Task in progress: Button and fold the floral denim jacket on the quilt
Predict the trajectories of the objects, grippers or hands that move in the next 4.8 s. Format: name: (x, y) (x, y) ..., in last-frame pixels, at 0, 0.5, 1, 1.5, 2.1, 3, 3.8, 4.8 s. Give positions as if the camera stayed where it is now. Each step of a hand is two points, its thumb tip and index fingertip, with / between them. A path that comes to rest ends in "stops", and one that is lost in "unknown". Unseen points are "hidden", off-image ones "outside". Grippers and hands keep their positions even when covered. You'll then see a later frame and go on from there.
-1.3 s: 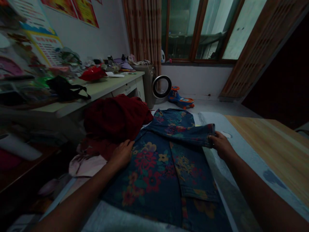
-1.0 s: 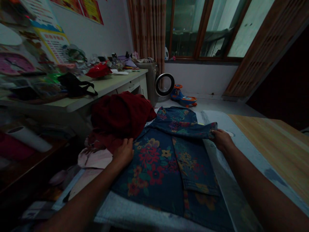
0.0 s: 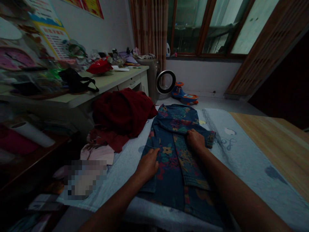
left hand: (156, 162)/(161, 150) (172, 169)/(178, 160) (172, 168)/(173, 151) (177, 163)/(180, 149) (180, 170)/(181, 158) (172, 163)/(170, 148) (175, 149)/(173, 138) (172, 149)/(174, 140)
right hand: (189, 134)/(187, 135) (209, 127)/(208, 122) (189, 131)/(185, 126) (190, 127)/(189, 119) (185, 130)/(186, 126) (174, 137)/(175, 138) (177, 126)/(178, 127) (176, 144)/(180, 141)

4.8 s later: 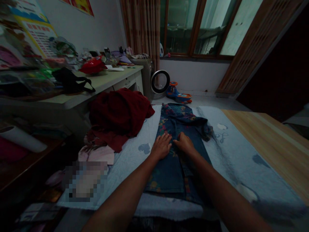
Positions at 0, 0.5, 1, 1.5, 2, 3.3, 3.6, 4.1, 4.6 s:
left hand: (171, 145)/(172, 137) (173, 145)/(173, 137) (168, 149)/(170, 143) (169, 165)/(168, 152) (171, 175)/(170, 159) (165, 160)/(164, 147) (165, 148)/(165, 143) (173, 128)/(173, 123) (175, 130)/(175, 124)
right hand: (174, 140)/(178, 138) (176, 143)/(177, 143) (178, 161)/(178, 153) (179, 170)/(177, 159) (183, 174)/(181, 164) (170, 141)/(169, 133) (186, 127)/(185, 125) (206, 119)/(205, 120) unknown

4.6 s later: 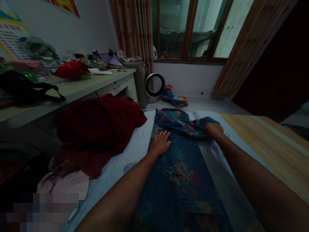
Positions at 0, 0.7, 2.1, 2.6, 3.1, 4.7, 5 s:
floral denim jacket: (177, 157) (176, 153) stops
left hand: (170, 142)/(169, 133) (170, 142)/(168, 132) (164, 122)/(162, 116) (166, 120)/(163, 117) (165, 119)/(164, 114) (180, 136)/(176, 123) unknown

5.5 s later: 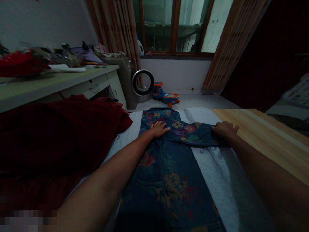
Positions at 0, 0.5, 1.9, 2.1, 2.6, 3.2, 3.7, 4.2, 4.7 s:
floral denim jacket: (167, 159) (166, 161) (166, 162) (166, 163) (165, 166) (167, 171) (167, 175) stops
left hand: (170, 130)/(166, 125) (180, 142)/(176, 129) (187, 155)/(190, 145) (159, 146)/(161, 137) (154, 167)/(152, 153) (143, 225)/(138, 191) outside/(134, 200) outside/(135, 199) (151, 231)/(152, 198)
right hand: (213, 126)/(217, 127) (221, 125)/(222, 125) (195, 137)/(190, 130) (172, 145)/(171, 136) (159, 160)/(156, 146) (138, 186)/(135, 170) (137, 217)/(135, 191) outside/(137, 222) (157, 217)/(150, 195)

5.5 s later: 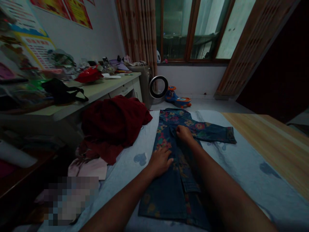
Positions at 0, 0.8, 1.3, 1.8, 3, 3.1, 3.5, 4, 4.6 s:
floral denim jacket: (177, 151) (177, 145) stops
left hand: (172, 160)/(172, 153) (172, 131)/(173, 129) (174, 134)/(176, 130) (173, 134)/(175, 130) stops
right hand: (178, 132)/(176, 131) (179, 126)/(177, 125) (182, 128)/(180, 125) (176, 131)/(177, 129) (174, 133)/(178, 129) (175, 132)/(178, 129) (173, 137)/(177, 128) (172, 144)/(175, 127) (176, 132)/(177, 128)

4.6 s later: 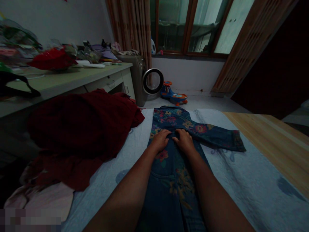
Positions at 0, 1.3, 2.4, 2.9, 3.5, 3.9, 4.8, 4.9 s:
left hand: (168, 139)/(172, 134) (163, 132)/(162, 126) (156, 119)/(157, 115) (157, 117)/(158, 116) (166, 123)/(165, 118) (177, 131)/(171, 124) stops
right hand: (174, 137)/(175, 131) (171, 139)/(168, 131) (170, 139)/(168, 130) (170, 139)/(168, 131) (174, 136)/(171, 131) (190, 129)/(185, 125) (227, 138)/(237, 136) (227, 138)/(238, 136)

